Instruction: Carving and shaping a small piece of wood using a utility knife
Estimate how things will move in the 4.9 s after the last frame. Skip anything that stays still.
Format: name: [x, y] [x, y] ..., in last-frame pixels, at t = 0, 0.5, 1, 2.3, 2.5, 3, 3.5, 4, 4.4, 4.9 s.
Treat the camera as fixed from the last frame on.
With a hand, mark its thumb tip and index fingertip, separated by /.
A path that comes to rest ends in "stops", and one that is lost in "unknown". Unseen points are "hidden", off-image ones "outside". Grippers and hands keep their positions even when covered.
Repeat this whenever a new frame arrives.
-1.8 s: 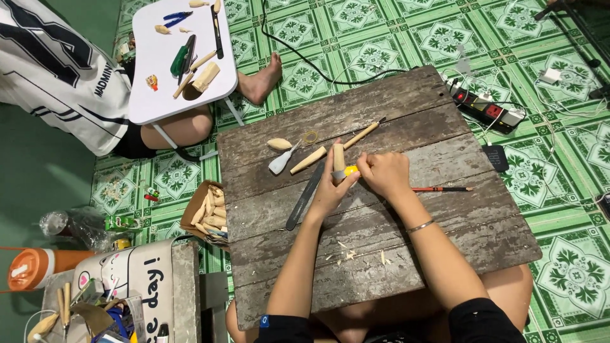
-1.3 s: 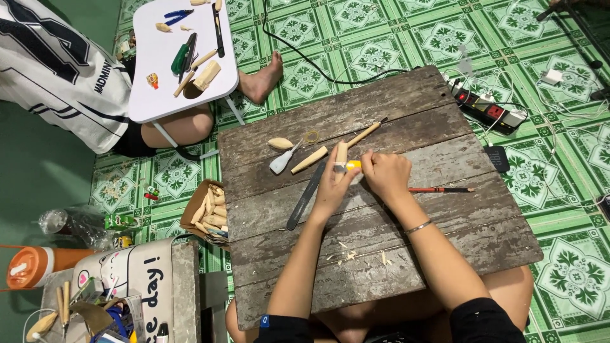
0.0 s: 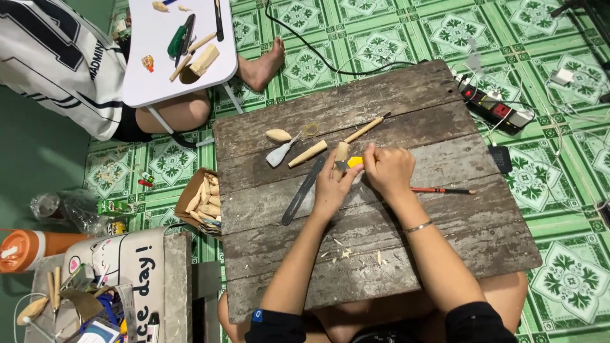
yellow utility knife: [356, 162] [395, 140] [412, 245] [451, 107] [384, 176] [372, 190] [371, 188] [367, 199] stops
short wooden dowel workpiece: [341, 155] [338, 161] [355, 165] [327, 170] [335, 179] [348, 178] [346, 183] [341, 188] stops
left hand: [362, 166]/[340, 148] [355, 162]/[339, 148] [358, 172]/[357, 158] [319, 165]/[336, 147] [334, 172]/[339, 151] [367, 191]/[357, 178] [374, 187]/[357, 187] [360, 203]/[349, 185] [362, 202]/[350, 193] [369, 196]/[355, 190]
right hand: [369, 146]/[375, 168] [388, 138]/[397, 159] [408, 254]/[420, 247] [443, 129]/[479, 93] [389, 189]/[390, 170] [376, 200]/[372, 182] [372, 198]/[370, 178] [369, 208]/[365, 183] [370, 213]/[364, 193] [368, 211]/[368, 192]

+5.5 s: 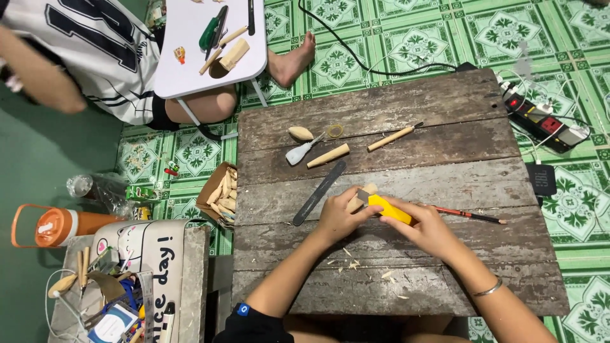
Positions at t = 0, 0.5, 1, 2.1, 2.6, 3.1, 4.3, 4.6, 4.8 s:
left hand: [380, 209]/[368, 194] [378, 207]/[367, 193] [375, 217]/[370, 182] [380, 224]/[375, 189] [380, 217]/[374, 187] [384, 221]/[376, 186] [384, 212]/[379, 187] [378, 211]/[374, 188] [376, 207]/[372, 189]
right hand: [387, 223]/[385, 202] [386, 222]/[384, 196] [387, 228]/[383, 208] [394, 227]/[380, 214] [391, 224]/[381, 208] [391, 227]/[379, 214] [396, 218]/[382, 201] [395, 218]/[383, 203] [395, 211]/[383, 196]

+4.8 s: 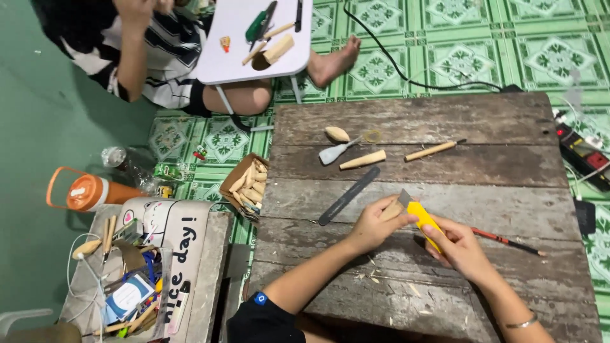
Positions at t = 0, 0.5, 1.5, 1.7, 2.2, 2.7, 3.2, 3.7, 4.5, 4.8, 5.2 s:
yellow utility knife: [422, 218] [423, 233] [437, 205] [435, 205] [432, 202] [435, 203] [432, 205] [434, 204] [438, 206] stops
short wooden dowel workpiece: [393, 210] [389, 207] [412, 230] [411, 229] [410, 225] [410, 228] [409, 230] [408, 226] [419, 235] [412, 236] [414, 237]
left hand: [410, 220]/[407, 201] [404, 230]/[409, 194] [414, 243]/[412, 218] [411, 241]/[412, 207] [299, 118]/[288, 97] [259, 38]/[221, 9] [265, 42]/[232, 11] [344, 118]/[341, 120] [430, 251]/[429, 216] [282, 92]/[262, 68] [181, 64]/[133, 21]
right hand: [429, 228]/[417, 210] [425, 237]/[408, 231] [423, 226]/[419, 220] [421, 226]/[417, 219] [420, 223]/[417, 219] [421, 223]/[418, 220] [419, 226]/[416, 221] [418, 224]/[419, 217] [424, 229]/[421, 221] stops

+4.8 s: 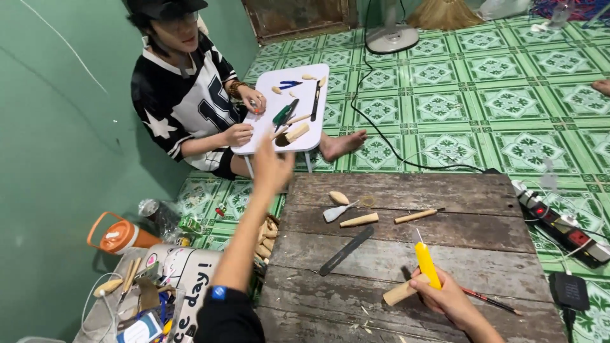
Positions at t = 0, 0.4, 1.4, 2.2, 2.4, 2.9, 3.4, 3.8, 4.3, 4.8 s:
yellow utility knife: [427, 264] [429, 264] [421, 263] [417, 277] [419, 278] [408, 279] [503, 249] [436, 228] [412, 279] [408, 278]
short wooden dowel workpiece: [403, 292] [406, 294] [397, 294] [385, 254] [378, 254] [379, 263] [380, 255] stops
red and black pencil: [489, 300] [489, 300] [489, 300] [489, 300] [489, 300] [489, 300] [480, 233] [419, 232] [439, 213] [439, 213]
left hand: [291, 155]/[277, 137] [216, 132]/[189, 102] [364, 248]/[362, 226] [383, 266]/[389, 241] [374, 257]/[382, 238] [372, 257]/[389, 243] [392, 267]/[395, 241] [381, 263]/[393, 244] [400, 280]/[395, 241] [402, 277]/[397, 243]
right hand: [415, 284]/[413, 280] [418, 283]/[415, 279] [412, 284]/[409, 279] [419, 289]/[422, 266] [418, 290]/[419, 274] [409, 288]/[412, 274] [499, 264]/[513, 250] [441, 245]/[444, 227] [411, 288]/[413, 272] [406, 286]/[409, 272]

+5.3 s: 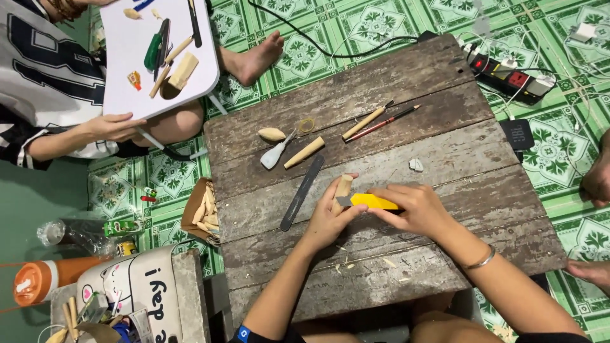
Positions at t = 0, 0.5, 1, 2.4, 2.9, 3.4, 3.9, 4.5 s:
yellow utility knife: [372, 201] [372, 201] [370, 199] [382, 199] stops

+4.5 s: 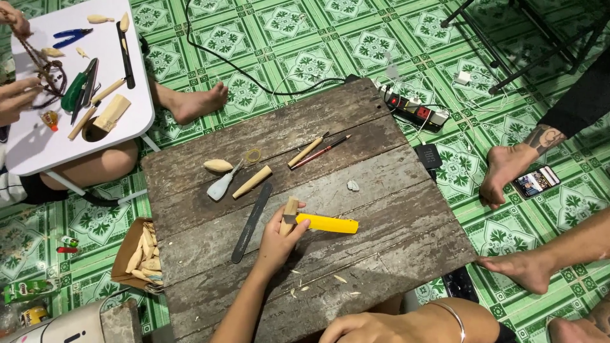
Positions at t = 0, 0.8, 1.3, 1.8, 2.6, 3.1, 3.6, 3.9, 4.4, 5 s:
yellow utility knife: [325, 224] [308, 216] [309, 220] [309, 224] [311, 220] [313, 223] [314, 226] [313, 224] [314, 226] [312, 229]
left hand: [307, 225]/[305, 206] [296, 218]/[292, 208] [300, 220]/[293, 206] [306, 227]/[295, 195] [303, 226]/[287, 192] [303, 229]/[288, 193] [304, 229]/[282, 188] [306, 230]/[286, 189] [303, 236]/[287, 196] [300, 236]/[278, 192]
right hand: outside [318, 224]/[316, 203] [317, 228]/[309, 208] [316, 230]/[307, 213] [317, 229]/[308, 213] [317, 230]/[309, 214] [318, 233]/[309, 217] stops

